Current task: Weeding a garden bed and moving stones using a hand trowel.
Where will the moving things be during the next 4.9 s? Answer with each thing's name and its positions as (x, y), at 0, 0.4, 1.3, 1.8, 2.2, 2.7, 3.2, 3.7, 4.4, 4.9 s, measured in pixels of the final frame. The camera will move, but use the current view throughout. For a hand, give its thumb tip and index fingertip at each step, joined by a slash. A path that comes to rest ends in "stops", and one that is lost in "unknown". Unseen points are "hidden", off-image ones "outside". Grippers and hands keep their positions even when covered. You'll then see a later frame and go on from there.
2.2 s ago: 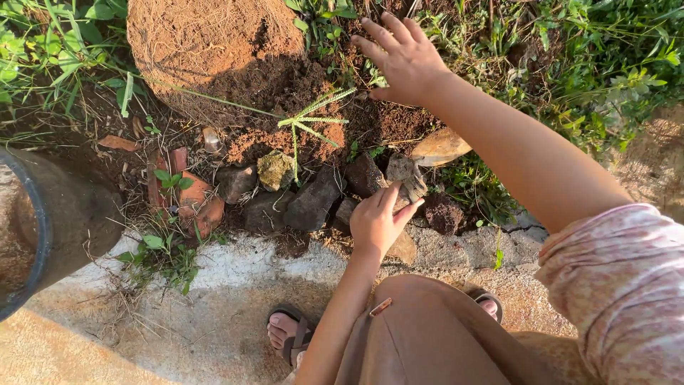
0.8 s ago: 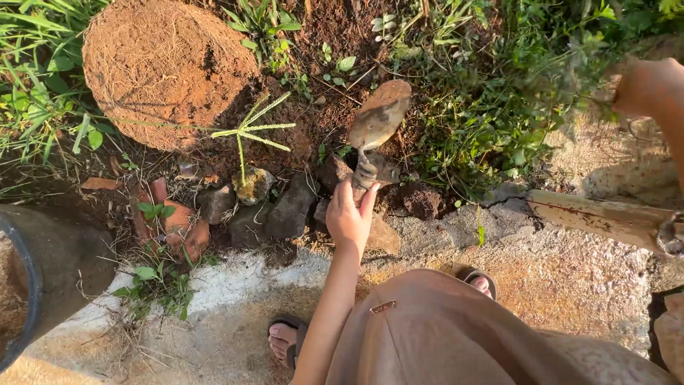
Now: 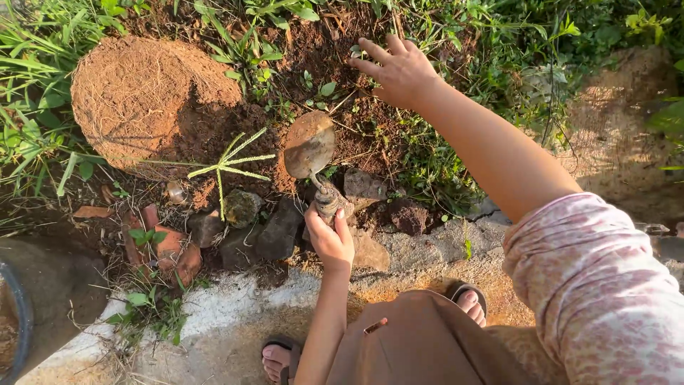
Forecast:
hand trowel with worn handle: (314, 167) (319, 164) (322, 162) (296, 176) (286, 182) (288, 181) (284, 186) (297, 175) (343, 151) (371, 138)
left hand: (340, 210)/(318, 200) (343, 209)/(320, 198) (342, 209)/(322, 198) (326, 219)/(308, 209) (321, 225)/(306, 213) (323, 224)/(307, 212) (320, 226)/(306, 213) (328, 221)/(310, 209) (354, 204)/(334, 191) (383, 203)/(370, 179)
right hand: (375, 93)/(352, 60) (453, 115)/(439, 109) (371, 116)/(385, 102) (315, 107)/(307, 86) (318, 92)/(322, 90) (298, 74)/(298, 62) (313, 89)/(303, 81) (393, 132)/(391, 132) (367, 207)/(352, 210) (389, 169)/(384, 174)

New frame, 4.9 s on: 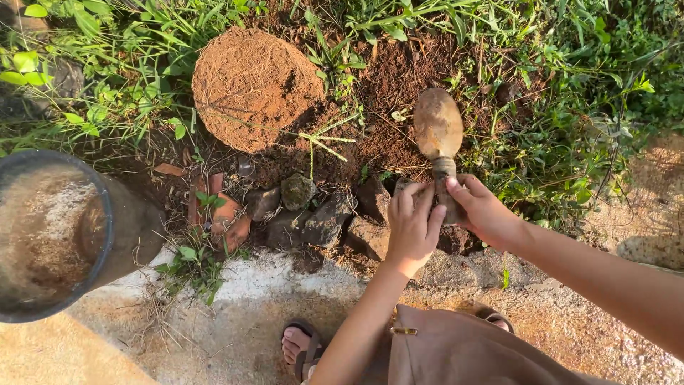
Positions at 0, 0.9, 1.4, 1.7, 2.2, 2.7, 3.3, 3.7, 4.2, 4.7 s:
hand trowel with worn handle: (440, 148) (390, 103) (355, 155) (361, 103) (384, 129) (355, 107) (383, 149) (401, 120) (358, 74) (392, 97)
left hand: (441, 208)/(431, 185) (403, 214)/(402, 201) (402, 221)/(396, 204) (400, 214)/(400, 203) (402, 213)/(402, 205) (400, 212)/(401, 206) stops
right hand: (450, 181)/(442, 185) (406, 158)/(412, 118) (370, 192)/(372, 156) (389, 152)/(383, 116) (445, 164)/(408, 134) (404, 125)/(368, 106) (432, 180)/(399, 152) (429, 166)/(417, 128) (410, 119)/(377, 87) (410, 122)/(412, 130)

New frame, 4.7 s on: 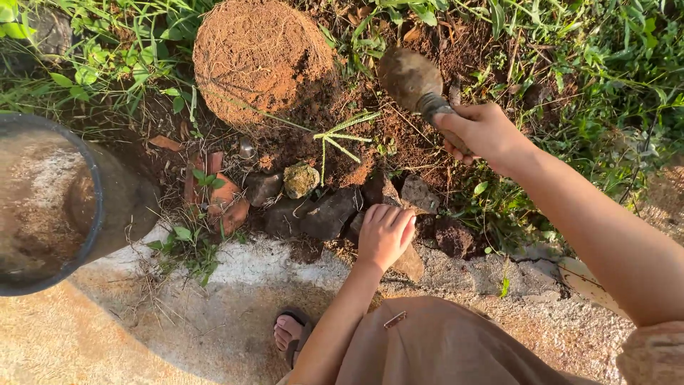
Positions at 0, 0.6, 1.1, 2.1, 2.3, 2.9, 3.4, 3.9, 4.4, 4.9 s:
hand trowel with worn handle: (421, 94) (391, 95) (383, 95) (386, 72) (400, 83) (405, 97) (382, 75) (417, 55) (427, 97) (386, 95)
long-leaved weed clump: (358, 48) (358, 48) (358, 48) (358, 48) (358, 48) (358, 48) (352, 36) outside (360, 27) (343, 47)
left hand: (411, 221)/(409, 214) (415, 226)/(413, 221) (421, 222)/(418, 216) (422, 230)/(413, 228) (423, 227)/(414, 226) (417, 227)/(408, 227) (417, 226)/(407, 226) (417, 227)/(409, 228) stops
right hand: (438, 123)/(437, 132) (406, 113)/(408, 94) (396, 120)/(398, 103) (394, 111)/(404, 83) (414, 120)/(424, 90) (418, 130)/(426, 97) (394, 112)/(403, 82) (425, 111)/(436, 82) (441, 135)/(455, 106) (398, 133)/(411, 104)

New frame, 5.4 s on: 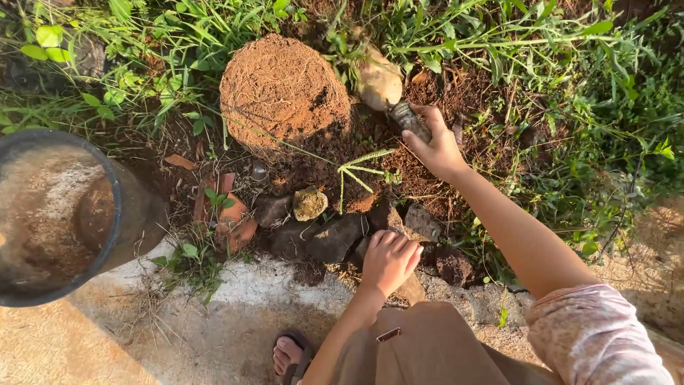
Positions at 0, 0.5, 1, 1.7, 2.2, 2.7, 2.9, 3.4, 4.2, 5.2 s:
hand trowel with worn handle: (389, 96) (447, 96) (384, 87) (553, 210) (434, 184) (432, 183) (480, 157) (502, 220) (544, 237) (493, 238)
long-leaved weed clump: (347, 48) (364, 41) (394, 52) hidden hidden hidden hidden hidden hidden hidden
right hand: (406, 135)/(416, 106) (461, 148)/(468, 112) (424, 134)/(400, 101) (568, 272)/(576, 230) (443, 232)/(450, 197) (447, 230)/(451, 196) (482, 210)/(496, 175) (554, 277)/(523, 243) (596, 297)/(567, 252) (510, 277)/(519, 258)

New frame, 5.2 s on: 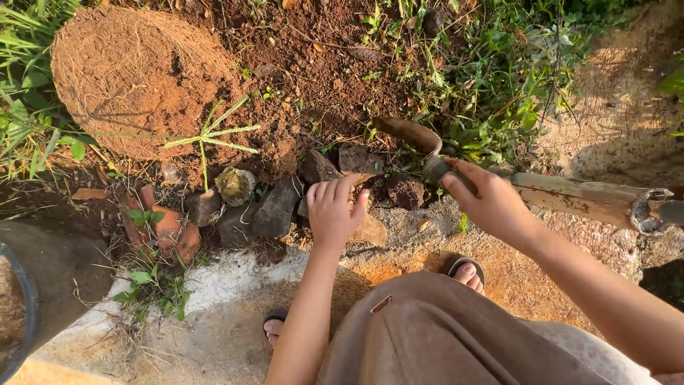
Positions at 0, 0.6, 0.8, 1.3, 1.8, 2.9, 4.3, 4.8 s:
hand trowel with worn handle: (422, 148) (378, 186) (371, 199) (370, 190) (375, 186) (383, 180) (537, 106) (491, 171)
left hand: (366, 190)/(353, 177) (361, 210)/(370, 177) (376, 205)/(366, 177) (377, 204)/(365, 179) (379, 202)/(368, 177) (377, 202)/(386, 177) (362, 183)/(356, 165) (361, 181)/(354, 165)
right hand: (449, 181)/(453, 157) (372, 210)/(375, 219) (367, 158)/(380, 159) (363, 128)/(369, 115) (333, 121)/(342, 130) (383, 206)/(380, 220) (509, 155)/(542, 135) (495, 225)/(500, 183)

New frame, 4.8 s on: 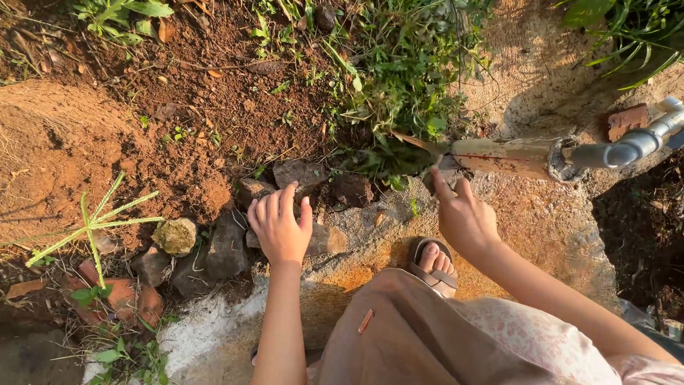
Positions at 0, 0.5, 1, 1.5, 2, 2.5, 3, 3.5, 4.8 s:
hand trowel with worn handle: (430, 153) (386, 99) (403, 146) (296, 173) (300, 174) (290, 167) (292, 163) (312, 163) (289, 176)
bunch of leafy green weeds: (393, 144) (393, 144) (393, 144) (393, 144) (384, 131) (393, 104) (452, 170) (514, 241) (497, 260)
left hand: (304, 201)/(293, 187) (306, 201)/(295, 187) (333, 209)/(320, 197) (326, 212)/(330, 209) (327, 218)/(328, 216) (318, 214)/(316, 208) (319, 210)/(317, 202) (330, 209)/(327, 204) (314, 221)/(306, 215)
right hand: (448, 205)/(440, 163) (432, 155)/(399, 117) (402, 210)/(414, 167) (374, 187)/(369, 146) (388, 168)/(372, 131) (399, 129)/(391, 99) (445, 209)/(445, 179) (513, 261)/(526, 223) (349, 169)/(347, 163)

